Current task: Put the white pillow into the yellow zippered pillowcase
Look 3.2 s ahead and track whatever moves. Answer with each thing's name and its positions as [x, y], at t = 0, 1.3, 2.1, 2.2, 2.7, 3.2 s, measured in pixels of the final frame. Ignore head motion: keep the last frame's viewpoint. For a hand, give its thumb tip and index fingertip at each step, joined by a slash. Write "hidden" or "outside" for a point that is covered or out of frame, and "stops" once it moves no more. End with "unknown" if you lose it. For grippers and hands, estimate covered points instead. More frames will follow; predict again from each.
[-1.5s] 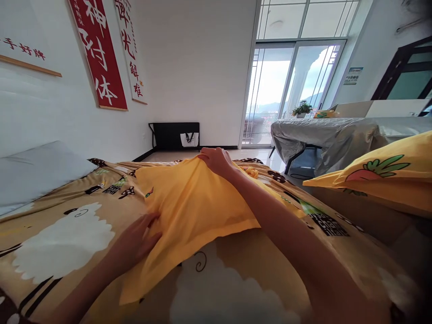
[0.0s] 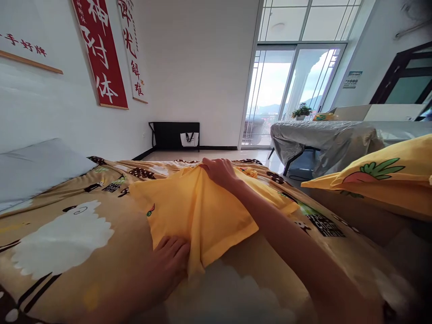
yellow zippered pillowcase: [206, 209] [204, 220] [205, 220] [206, 219] [214, 225] [206, 226]
white pillow: hidden hidden [200, 186] [200, 185] [217, 196] [215, 201]
left hand: [179, 266]/[194, 254] [156, 278]/[157, 286] [160, 291]/[157, 297] [165, 279]/[162, 286] [202, 224]/[187, 233] [192, 225]/[184, 230]
right hand: [201, 164]/[205, 166] [190, 179]/[196, 180] [221, 184]/[233, 188] [221, 183]/[234, 188] [248, 193]/[258, 201] [264, 177]/[263, 177]

